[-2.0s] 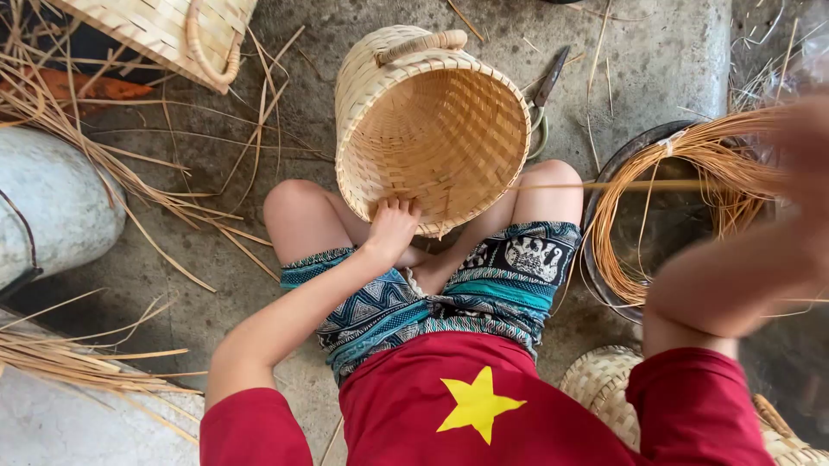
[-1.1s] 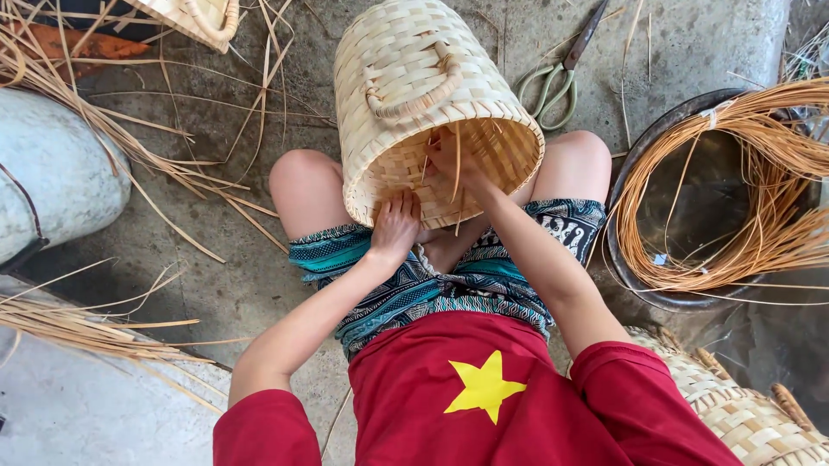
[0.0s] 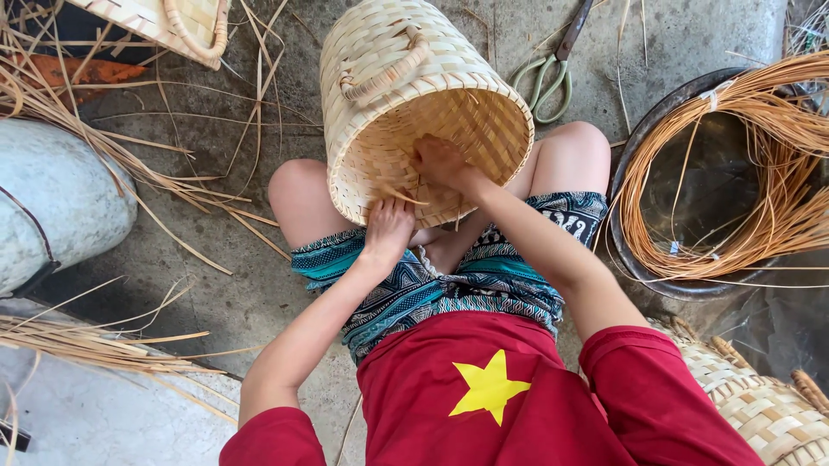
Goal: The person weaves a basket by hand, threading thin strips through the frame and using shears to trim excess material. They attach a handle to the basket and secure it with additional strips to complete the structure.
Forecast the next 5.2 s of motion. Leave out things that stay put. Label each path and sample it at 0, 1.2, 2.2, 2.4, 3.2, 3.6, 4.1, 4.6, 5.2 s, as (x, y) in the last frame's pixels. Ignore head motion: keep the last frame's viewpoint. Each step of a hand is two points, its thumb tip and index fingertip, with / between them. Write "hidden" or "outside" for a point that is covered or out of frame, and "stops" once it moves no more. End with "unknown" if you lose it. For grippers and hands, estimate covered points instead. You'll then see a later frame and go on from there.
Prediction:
woven bamboo basket with handles: (425, 114) (442, 137) (406, 109) (421, 127) (432, 136) (389, 111) (441, 118) (447, 120) (431, 118)
thin orange binding strip: (404, 197) (436, 302) (391, 232) (302, 183) (342, 206) (464, 222) (484, 235) (492, 250) (481, 259)
left hand: (405, 221)/(405, 206) (414, 238)/(414, 214) (408, 174)/(415, 160) (395, 162)/(408, 145) (414, 170)/(426, 156) (447, 201)/(440, 184) (453, 222)/(447, 185) (458, 211)/(455, 188) (464, 223)/(450, 171)
right hand: (417, 157)/(422, 152) (443, 233)/(446, 221) (502, 131)/(499, 118) (454, 161)/(456, 138) (451, 160)/(458, 151) (467, 192)/(473, 183) (448, 165)/(459, 168) (437, 171)/(447, 168) (464, 233)/(495, 231)

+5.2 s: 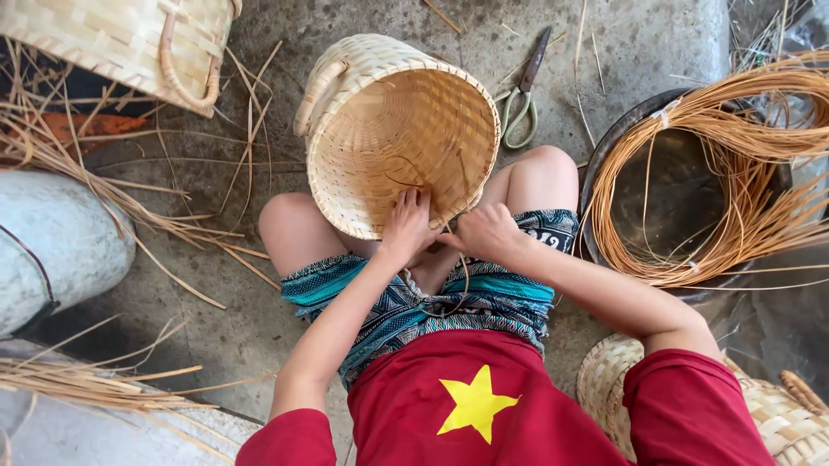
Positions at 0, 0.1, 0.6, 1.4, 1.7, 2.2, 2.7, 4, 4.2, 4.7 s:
woven bamboo basket with handles: (402, 135) (405, 135) (401, 133) (391, 106) (392, 100) (406, 104) (371, 75) (573, 23) (693, 12) hidden
metal shears with green handles: (523, 91) (523, 91) (523, 91) (537, 111) (561, 149) (491, 179) (572, 55) hidden hidden (628, 202)
thin orange binding strip: (461, 265) (474, 268) (438, 306) (466, 319) (491, 288) (498, 282) (392, 236) (349, 318) (390, 264) outside
left hand: (443, 233)/(426, 184) (441, 230)/(427, 184) (445, 224)/(427, 189) (413, 181)/(401, 153) (411, 175)/(394, 143) (421, 179)/(402, 146) (397, 183)/(390, 170) (369, 128)/(377, 98) (474, 142)/(466, 80) unknown
right hand: (442, 241)/(473, 237) (444, 243)/(461, 239) (457, 416)/(481, 390) (519, 128)/(535, 133) (554, 176)/(566, 169) (533, 183)/(539, 157) (556, 107)/(571, 106) (662, 109)/(624, 81) (758, 138)/(732, 109) outside

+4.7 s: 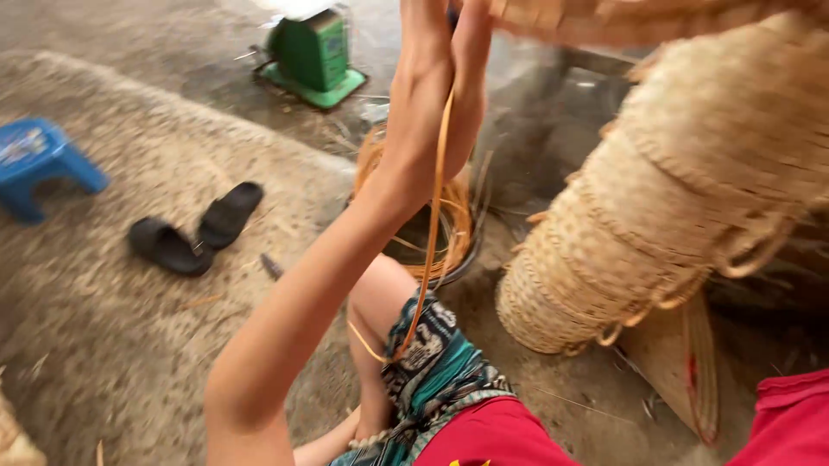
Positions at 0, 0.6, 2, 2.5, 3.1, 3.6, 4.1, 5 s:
woven bamboo basket with handles: (641, 18) outside outside outside hidden hidden hidden hidden
woven bamboo basket with handles: outside outside outside outside outside outside outside (228, 388)
thin orange binding strip: (434, 220) (711, 209) (689, 248) (648, 215) (711, 297) (440, 263) (417, 251) (222, 245)
left hand: (474, 16)/outside (781, 43)/outside (730, 155)/(782, 94) (742, 87)/(750, 15) (734, 216)/(710, 203) (337, 191)/(334, 167) outside (185, 456)/(199, 442)

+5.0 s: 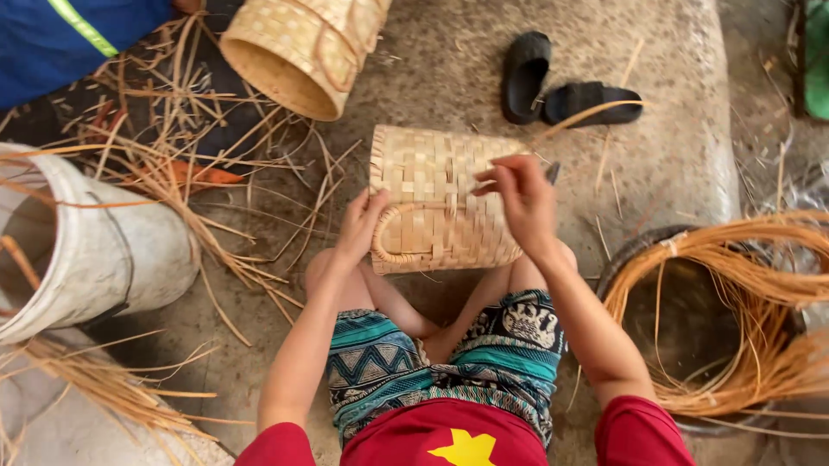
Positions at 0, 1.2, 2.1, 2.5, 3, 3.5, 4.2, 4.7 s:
woven bamboo basket with handles: (447, 201) (449, 223) (441, 201) (451, 198) (447, 202) (433, 208) (456, 228) (450, 228)
thin orange binding strip: (576, 116) (527, 165) (491, 117) (443, 104) (455, 148) (470, 362) (444, 355) (444, 344)
left hand: (383, 194)/(392, 195) (403, 200)/(418, 206) (415, 198)/(427, 191) (427, 206)/(435, 202) (428, 201)/(442, 198) (400, 184)/(423, 178) (420, 202)/(438, 205) (411, 197)/(426, 201)
right hand: (499, 169)/(496, 164) (477, 196)/(476, 193) (445, 284)/(438, 277) (445, 220)/(450, 203) (460, 237)/(456, 233) (544, 356)/(540, 345) (478, 172)/(485, 164) (468, 225)/(460, 223)

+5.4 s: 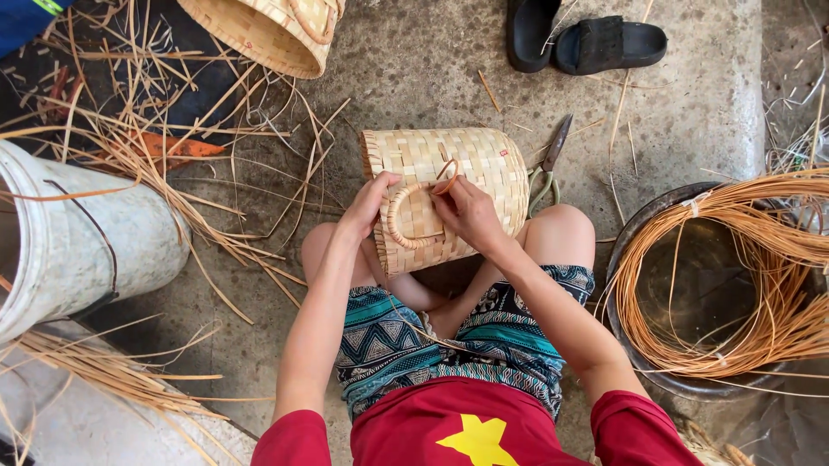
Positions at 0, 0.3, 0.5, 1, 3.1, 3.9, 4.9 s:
woven bamboo basket with handles: (443, 198) (442, 196) (441, 196) (443, 193) (422, 222) (449, 213) (462, 255)
thin orange binding strip: (447, 175) (445, 176) (445, 176) (447, 177) (652, 338) (448, 163) (444, 302)
left hand: (395, 176)/(408, 180) (397, 180)/(414, 180) (398, 181)/(417, 179) (402, 175)/(419, 178) (418, 130)/(433, 136) (431, 121)/(434, 131) (407, 243)/(416, 253)
right hand: (435, 198)/(439, 189) (436, 205)/(437, 197) (434, 204)/(436, 196) (435, 201)/(441, 195) outside/(742, 444) (457, 171)/(452, 181) (464, 292)/(460, 281)

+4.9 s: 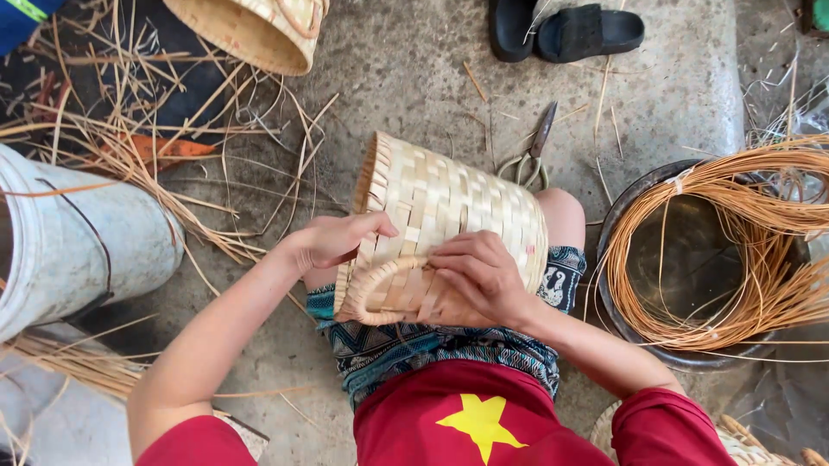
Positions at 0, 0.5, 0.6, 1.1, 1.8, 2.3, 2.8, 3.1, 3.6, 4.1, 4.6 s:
woven bamboo basket with handles: (443, 236) (441, 290) (443, 289) (447, 287) (429, 276) (426, 281) (422, 282) (423, 284) (379, 192) (378, 166) (391, 179)
thin orange binding strip: (427, 278) (466, 246) (454, 250) (457, 151) (443, 256) (401, 247) (421, 220) (427, 233) (471, 250) (472, 299) (473, 342)
left hand: (390, 228)/(399, 239) (387, 230)/(417, 245) (387, 229)/(415, 246) (377, 233)/(412, 235) (380, 278)/(400, 269) (383, 276)/(404, 278) (374, 267)/(403, 274) (382, 264)/(404, 268) (376, 200)/(388, 209) (360, 174)/(369, 182) (384, 194)/(386, 201)
right hand: (446, 268)/(442, 256) (439, 269)/(429, 265) (477, 230)/(465, 233) (513, 191)/(480, 151) (424, 345)/(432, 340) (423, 311)/(426, 302) (422, 271)/(424, 275) (432, 269)/(432, 283) (519, 271)/(536, 262) unknown

